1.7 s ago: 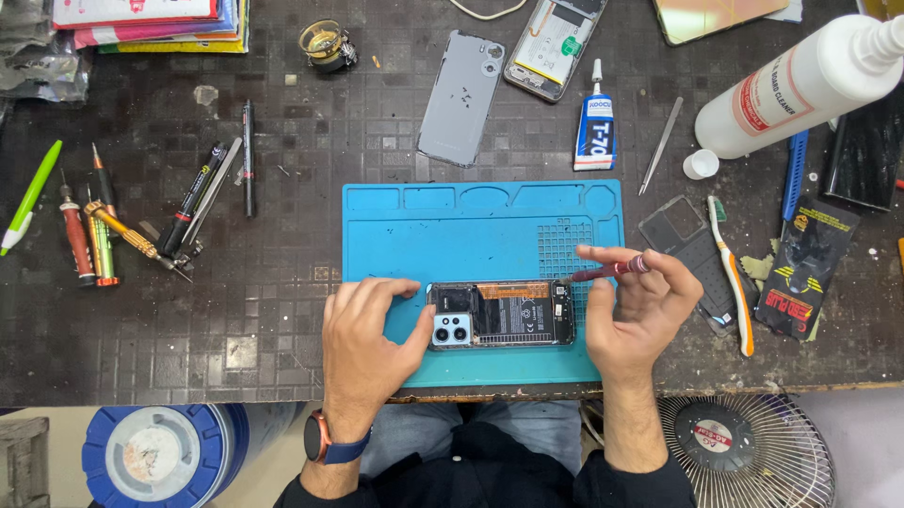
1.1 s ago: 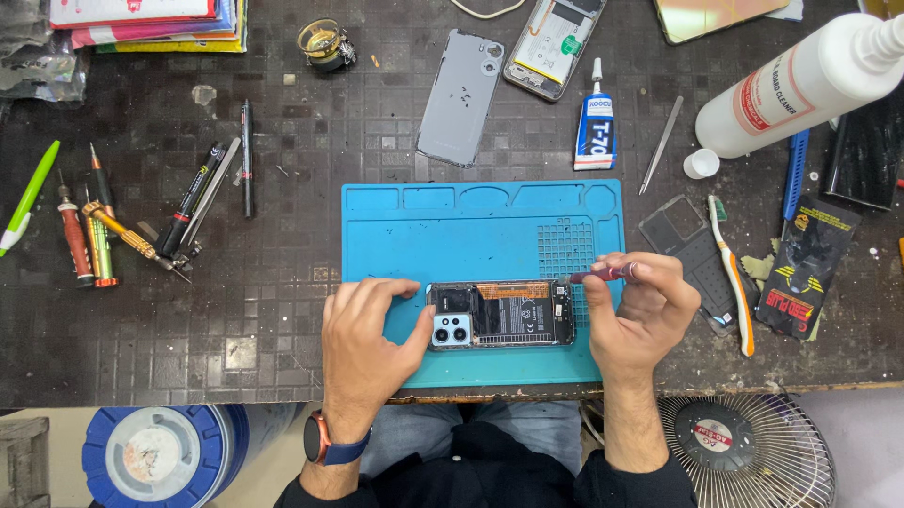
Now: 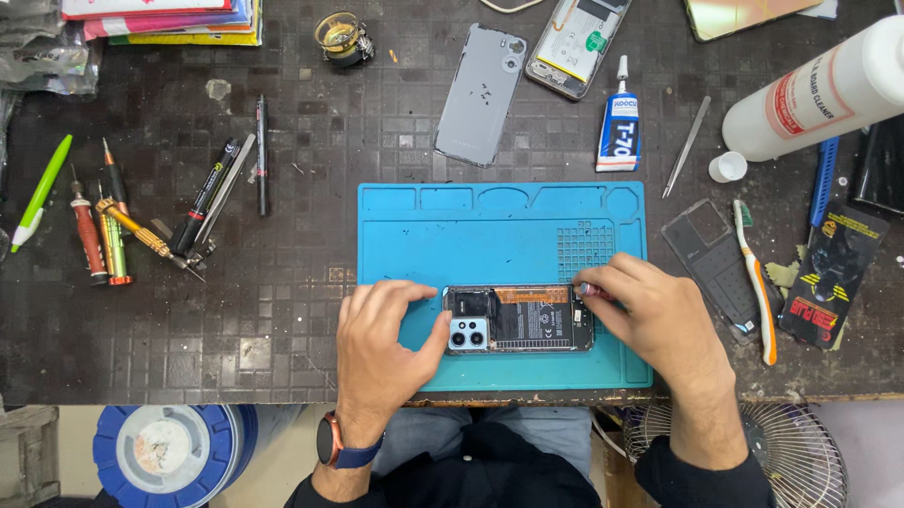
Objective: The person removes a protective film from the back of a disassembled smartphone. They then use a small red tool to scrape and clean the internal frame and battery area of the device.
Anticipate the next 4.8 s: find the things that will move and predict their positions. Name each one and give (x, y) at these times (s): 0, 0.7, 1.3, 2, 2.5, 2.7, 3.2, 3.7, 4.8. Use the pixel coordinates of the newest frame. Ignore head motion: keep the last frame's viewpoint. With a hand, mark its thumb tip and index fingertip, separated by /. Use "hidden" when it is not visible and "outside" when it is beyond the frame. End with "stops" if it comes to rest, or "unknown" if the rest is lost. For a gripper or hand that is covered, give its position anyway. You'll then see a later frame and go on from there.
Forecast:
red precision screwdriver: (585, 289) (569, 285) (449, 253) (462, 238) (670, 289) (651, 304) (631, 303) (600, 304) (605, 294)
left hand: (445, 315)/(429, 295) (444, 314)/(429, 294) (427, 308)/(424, 287) stops
right hand: (584, 296)/(584, 278) (572, 295)/(587, 276) (451, 261)/(461, 247) (463, 255)/(460, 240) (654, 282)/(674, 272) (625, 301)/(709, 281) (603, 301)/(667, 280) (592, 305)/(601, 282) (606, 298)/(635, 277)

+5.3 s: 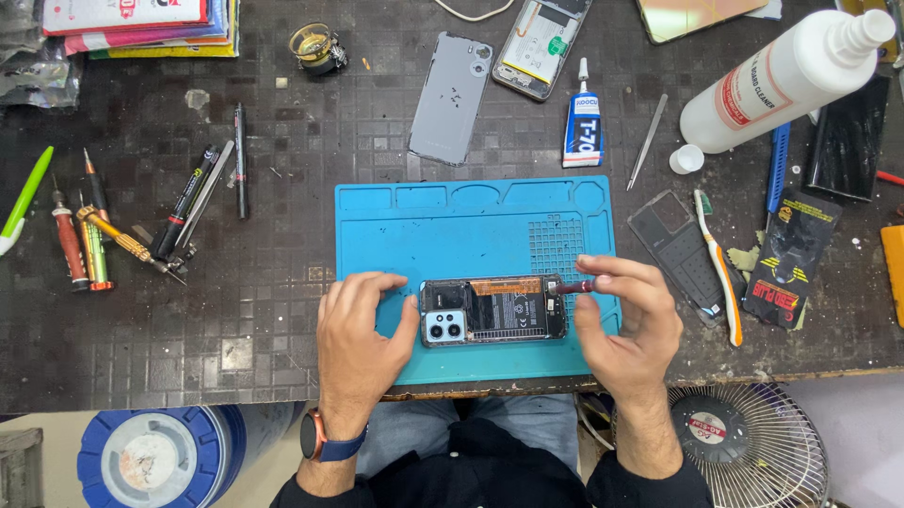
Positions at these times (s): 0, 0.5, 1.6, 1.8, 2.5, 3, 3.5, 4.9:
red precision screwdriver: (579, 286) (588, 286) (591, 286) (590, 286) (557, 293) (504, 303) (613, 300) (617, 298)
left hand: (410, 302)/(399, 285) (409, 301)/(399, 285) (409, 302)/(399, 285) (410, 301)/(399, 284) (444, 336)/(431, 299) (443, 339)/(438, 332) (400, 301)/(397, 289) (399, 296)/(381, 278)
right hand: (577, 292)/(608, 276) (576, 292)/(619, 280) (578, 287)/(627, 273) (585, 291)/(631, 277) (559, 292)/(610, 267) (509, 306)/(550, 276) (607, 303)/(658, 292) (612, 298)/(665, 298)

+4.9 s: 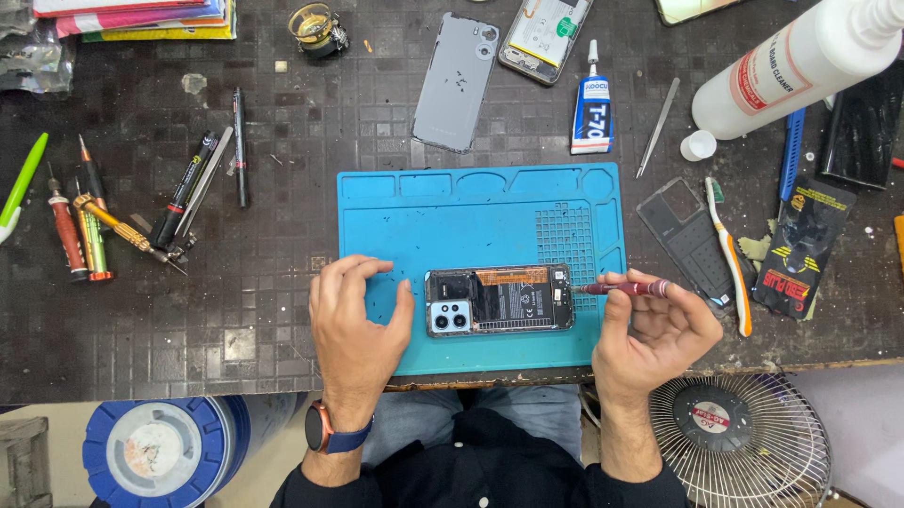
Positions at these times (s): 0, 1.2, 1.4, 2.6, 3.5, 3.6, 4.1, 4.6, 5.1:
red precision screwdriver: (623, 288) (614, 294) (603, 292) (602, 288) (613, 286) stops
right hand: (618, 288)/(673, 288) (607, 296)/(656, 298) (594, 297)/(638, 296) (597, 292)/(637, 282) (612, 289)/(661, 281) (612, 295)/(660, 285) (594, 291)/(646, 281) (608, 286)/(654, 274) (592, 293)/(652, 285)

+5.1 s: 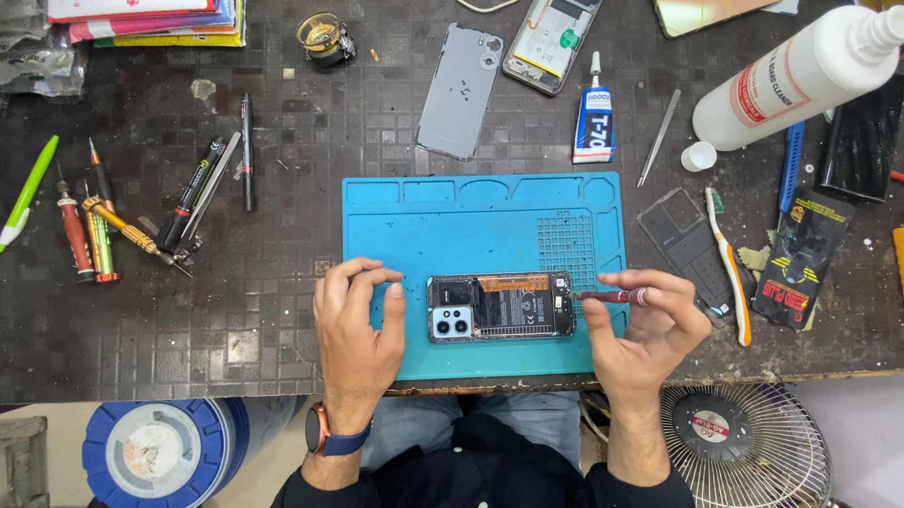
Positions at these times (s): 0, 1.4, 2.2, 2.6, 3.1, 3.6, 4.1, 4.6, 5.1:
red precision screwdriver: (610, 296) (623, 284) (514, 320) (606, 317) (627, 315) (601, 322) (587, 314) (591, 311) (605, 310)
left hand: (397, 288)/(392, 279) (402, 292)/(395, 279) (451, 342)/(447, 323) (426, 305)/(418, 296) (417, 298)/(406, 288) stops
right hand: (593, 300)/(652, 294) (609, 294)/(675, 274) (510, 323)/(564, 292) (591, 316)/(664, 304) (613, 316)/(681, 305) (590, 322)/(637, 313) (585, 318)/(609, 306) (586, 315)/(617, 306) (603, 317)/(646, 307)

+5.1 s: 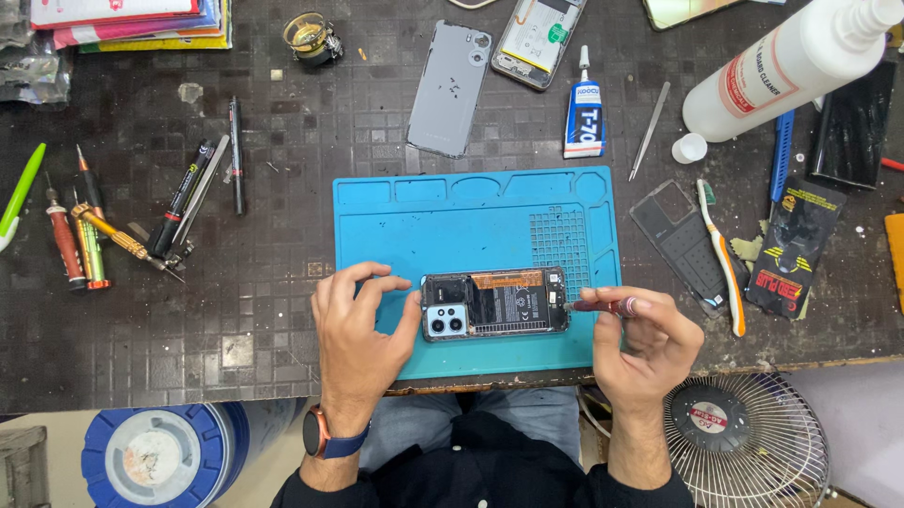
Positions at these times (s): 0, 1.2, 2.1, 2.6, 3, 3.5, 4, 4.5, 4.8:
red precision screwdriver: (600, 305) (604, 308) (602, 305) (605, 307) (613, 305) (632, 301) (629, 294) (601, 303) (511, 319)
right hand: (598, 311)/(641, 300) (605, 312)/(654, 305) (592, 309)/(643, 298) (599, 309)/(648, 305) (611, 307)/(661, 297) (632, 301)/(684, 294) (634, 294)/(682, 286) (609, 302)/(657, 290) (517, 318)/(559, 296)

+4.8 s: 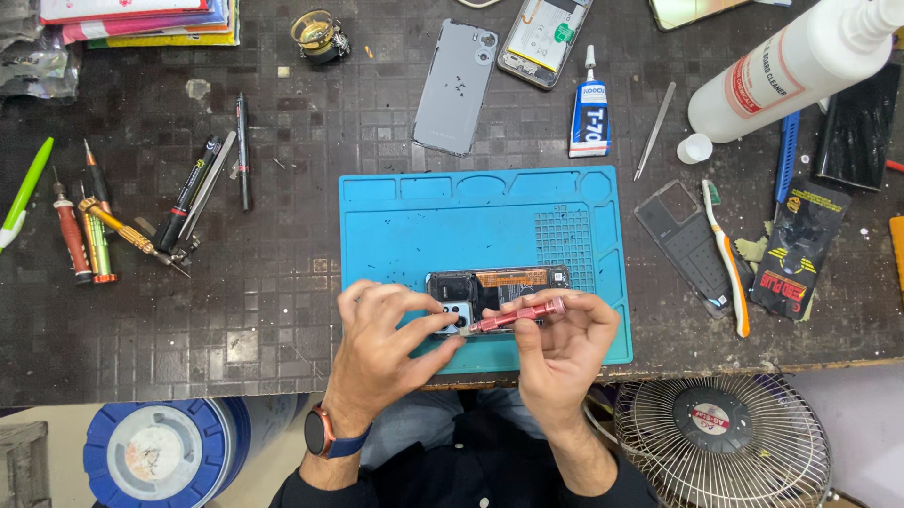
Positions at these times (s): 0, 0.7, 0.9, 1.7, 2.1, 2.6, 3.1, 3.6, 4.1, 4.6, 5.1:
red precision screwdriver: (514, 317) (625, 333) (622, 330) (593, 338) (582, 330) (587, 331) (597, 334) (606, 334) stops
left hand: (457, 341)/(448, 317) (406, 288)/(405, 272) (404, 289)/(401, 271) (418, 296)/(407, 278) stops
right hand: (521, 316)/(563, 295) (627, 332)/(679, 338) (621, 334)/(672, 335) (585, 341)/(619, 341) (562, 336)/(587, 333) (582, 335)/(613, 330) (593, 340)/(622, 336) (598, 339)/(644, 338) (587, 341)/(646, 340) (603, 335)/(655, 338) (593, 340)/(647, 345)

